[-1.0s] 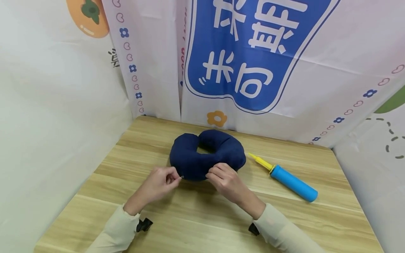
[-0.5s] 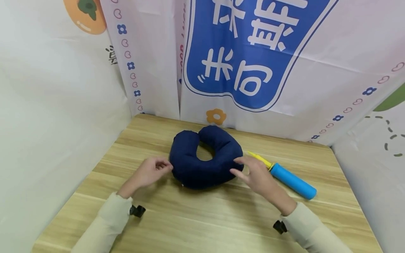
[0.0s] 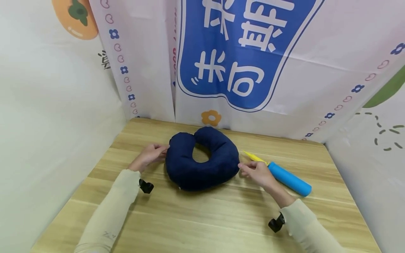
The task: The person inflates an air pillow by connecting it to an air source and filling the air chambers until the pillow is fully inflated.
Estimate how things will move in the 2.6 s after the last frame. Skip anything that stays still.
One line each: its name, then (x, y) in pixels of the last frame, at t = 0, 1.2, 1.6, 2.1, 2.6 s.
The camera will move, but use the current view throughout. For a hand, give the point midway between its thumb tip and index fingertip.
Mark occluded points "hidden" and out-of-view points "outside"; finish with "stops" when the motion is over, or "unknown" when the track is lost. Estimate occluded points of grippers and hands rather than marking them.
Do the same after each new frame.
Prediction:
left hand: (164, 147) (157, 163) (161, 152) (169, 175) unknown
right hand: (234, 164) (232, 154) (226, 174) (229, 150) unknown

